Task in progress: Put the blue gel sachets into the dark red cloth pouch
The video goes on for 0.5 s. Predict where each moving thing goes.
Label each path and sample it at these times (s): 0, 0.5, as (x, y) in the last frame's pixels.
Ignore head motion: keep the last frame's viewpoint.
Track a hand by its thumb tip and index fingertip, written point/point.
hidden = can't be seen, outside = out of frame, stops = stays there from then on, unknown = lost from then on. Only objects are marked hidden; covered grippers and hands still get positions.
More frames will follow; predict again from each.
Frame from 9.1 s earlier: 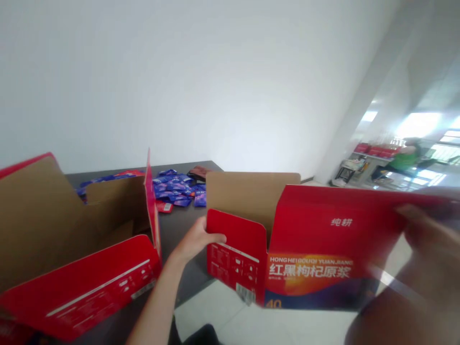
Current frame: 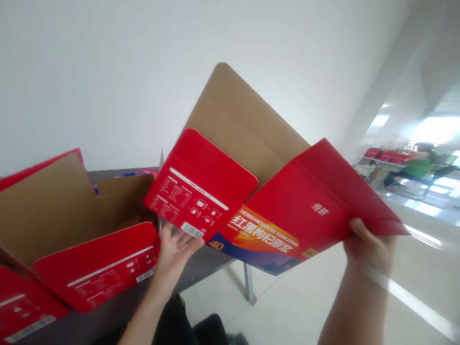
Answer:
red cardboard box: (259, 192) (277, 221)
left hand: (202, 238)/(181, 213) (206, 233)/(209, 213)

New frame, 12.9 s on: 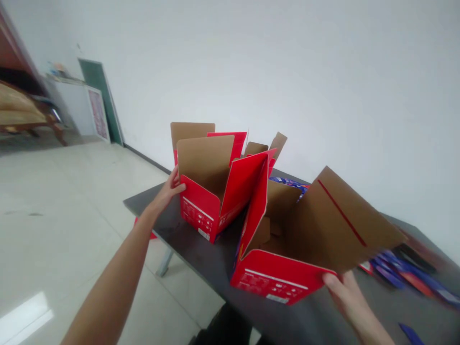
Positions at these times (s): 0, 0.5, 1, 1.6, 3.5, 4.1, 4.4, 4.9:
red cardboard box: (214, 192) (233, 201) (249, 211) (249, 211) hidden hidden hidden hidden
red cardboard box: (295, 244) (264, 227) (244, 208) stops
red cardboard box: (194, 136) (218, 165) (260, 168) (260, 168) hidden hidden hidden hidden
blue gel sachet: (413, 335) (413, 335) (413, 335) outside hidden outside outside outside
dark red cloth pouch: (420, 254) (420, 254) (420, 254) (420, 254) hidden outside (429, 330) (382, 330)
left hand: (186, 182)/(186, 169) (194, 198)/(182, 174) outside outside unknown
right hand: (322, 269)/(327, 236) (310, 282)/(334, 239) outside outside/(432, 332) unknown

